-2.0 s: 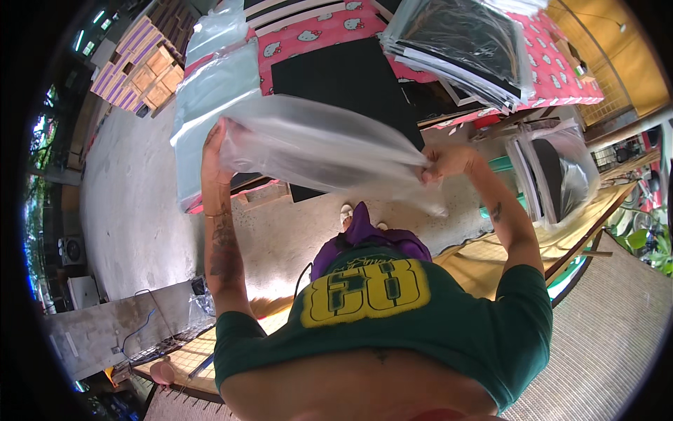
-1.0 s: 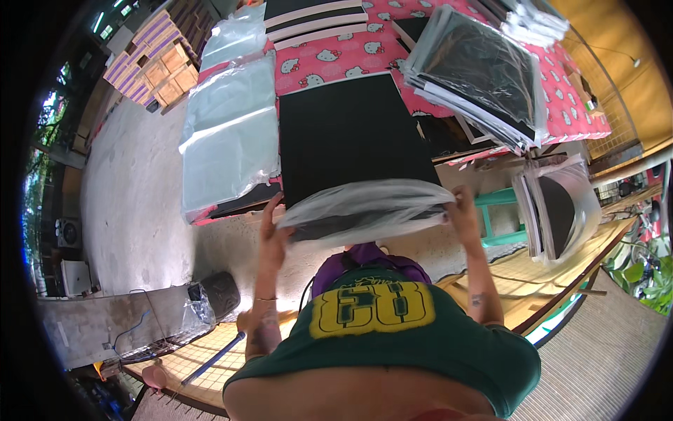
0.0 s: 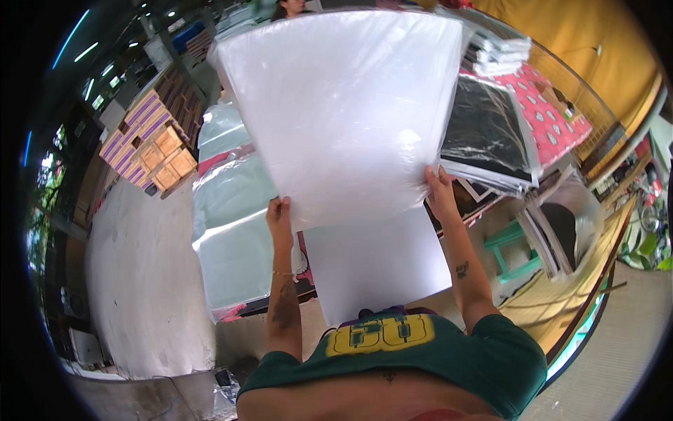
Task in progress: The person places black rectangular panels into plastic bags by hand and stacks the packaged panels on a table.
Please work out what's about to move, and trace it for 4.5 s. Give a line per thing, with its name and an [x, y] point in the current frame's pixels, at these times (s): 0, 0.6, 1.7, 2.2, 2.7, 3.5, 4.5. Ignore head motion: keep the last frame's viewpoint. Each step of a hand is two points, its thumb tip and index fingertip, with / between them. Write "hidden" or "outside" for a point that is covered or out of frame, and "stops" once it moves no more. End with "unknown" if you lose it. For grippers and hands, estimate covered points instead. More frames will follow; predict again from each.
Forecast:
clear plastic bag: [347, 116] [415, 134] [471, 125] stops
black and white panel: [347, 121] [415, 136] [471, 125] stops
clear plastic bag: hidden hidden [249, 250] [268, 243] [367, 206] [410, 239] [415, 293]
left hand: [287, 204]/[286, 203] [357, 163]/[359, 161] [259, 265]/[258, 267] [269, 241]/[271, 242] [134, 255]/[141, 254] [342, 243]/[341, 237] [366, 324]/[358, 318]
right hand: [429, 168]/[421, 164] [494, 169]/[496, 170] [391, 200]/[392, 189] [306, 235]/[297, 233] [508, 160]/[500, 157] [444, 236]/[430, 216] [489, 206]/[474, 216]

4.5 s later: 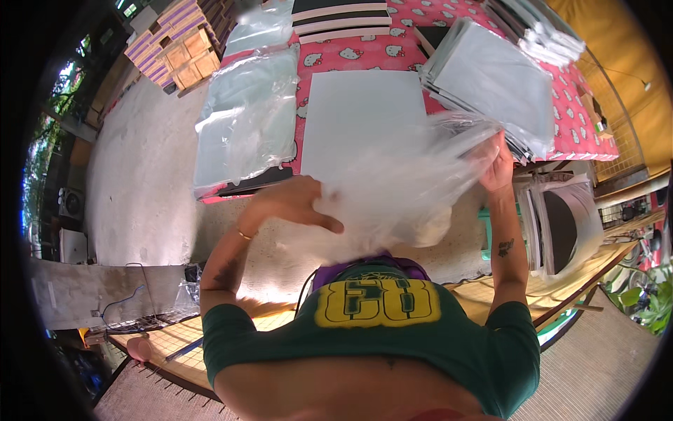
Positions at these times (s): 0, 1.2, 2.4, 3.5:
clear plastic bag: [389, 195] [348, 225] [376, 22] [493, 52]
black and white panel: [365, 132] [365, 132] [374, 49] [489, 61]
left hand: [329, 206]/[324, 203] [260, 203]/[280, 197] [240, 40]/[249, 28] [417, 50]/[419, 49]
right hand: [488, 142]/[471, 145] [441, 245]/[429, 237] [522, 70]/[513, 56] [540, 114]/[537, 115]

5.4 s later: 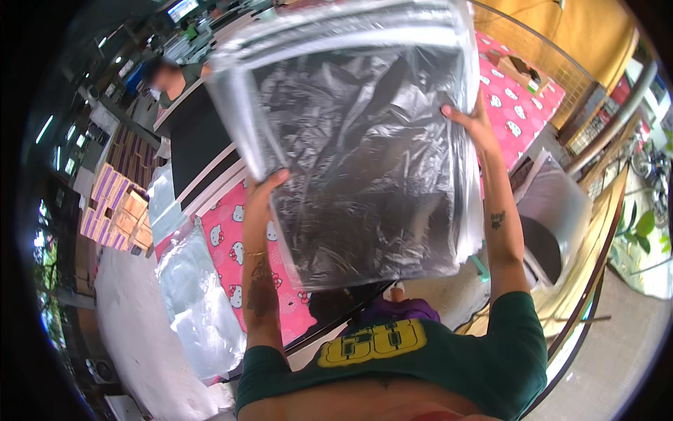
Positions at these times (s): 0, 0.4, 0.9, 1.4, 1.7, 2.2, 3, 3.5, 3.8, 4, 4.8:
stack of bagged panels: [363, 158] [190, 233] [201, 272] [189, 294] [170, 330] [184, 321] [195, 308] [206, 292] [202, 294] [224, 272] [480, 186]
left hand: [282, 174]/[273, 161] [144, 272]/[137, 254] [163, 284]/[155, 265] [164, 289]/[158, 265] [128, 309]/[124, 278] [108, 241]/[117, 221] [68, 298]/[60, 250] [170, 310]/[156, 285] [164, 303]/[159, 280] [191, 308]/[190, 288] [317, 72]/[300, 79]
right hand: [443, 109]/[463, 77] [257, 217]/[303, 84] [254, 270]/[259, 193] [262, 213]/[271, 143] [163, 264]/[145, 184] [157, 259]/[163, 181] [195, 291]/[223, 117] [312, 292]/[307, 219] [280, 279]/[301, 215] [305, 299]/[315, 242] [532, 225]/[520, 201]

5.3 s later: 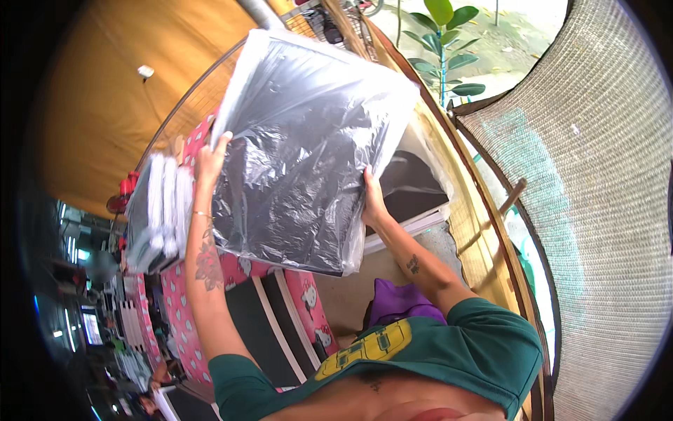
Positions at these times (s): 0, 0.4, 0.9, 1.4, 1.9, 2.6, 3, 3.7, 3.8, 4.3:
stack of bagged panels: [305, 158] [330, 160] [352, 158] [366, 157] [351, 161] [346, 169] [338, 170] [281, 302] stops
stack of black panels: [250, 332] [250, 332] [250, 332] [250, 332] [250, 332] [250, 332] [250, 332] [245, 353] [246, 362] [250, 367]
left hand: [228, 135]/[219, 151] [275, 114]/[265, 124] [313, 115]/[303, 120] [328, 121]/[315, 123] [317, 219]/[305, 228] [309, 220]/[305, 228] [300, 223]/[305, 227] [266, 392]/[264, 392] [270, 389]/[275, 385] [259, 399]/[268, 390]
right hand: [370, 165]/[353, 167] [384, 189]/[373, 185] [370, 209]/[388, 204] [370, 211]/[396, 208] [370, 208]/[394, 204] [379, 232]/[393, 212] [378, 233]/[389, 213] [244, 280]/[246, 261] [242, 290]/[249, 268] [282, 349]/[285, 338]

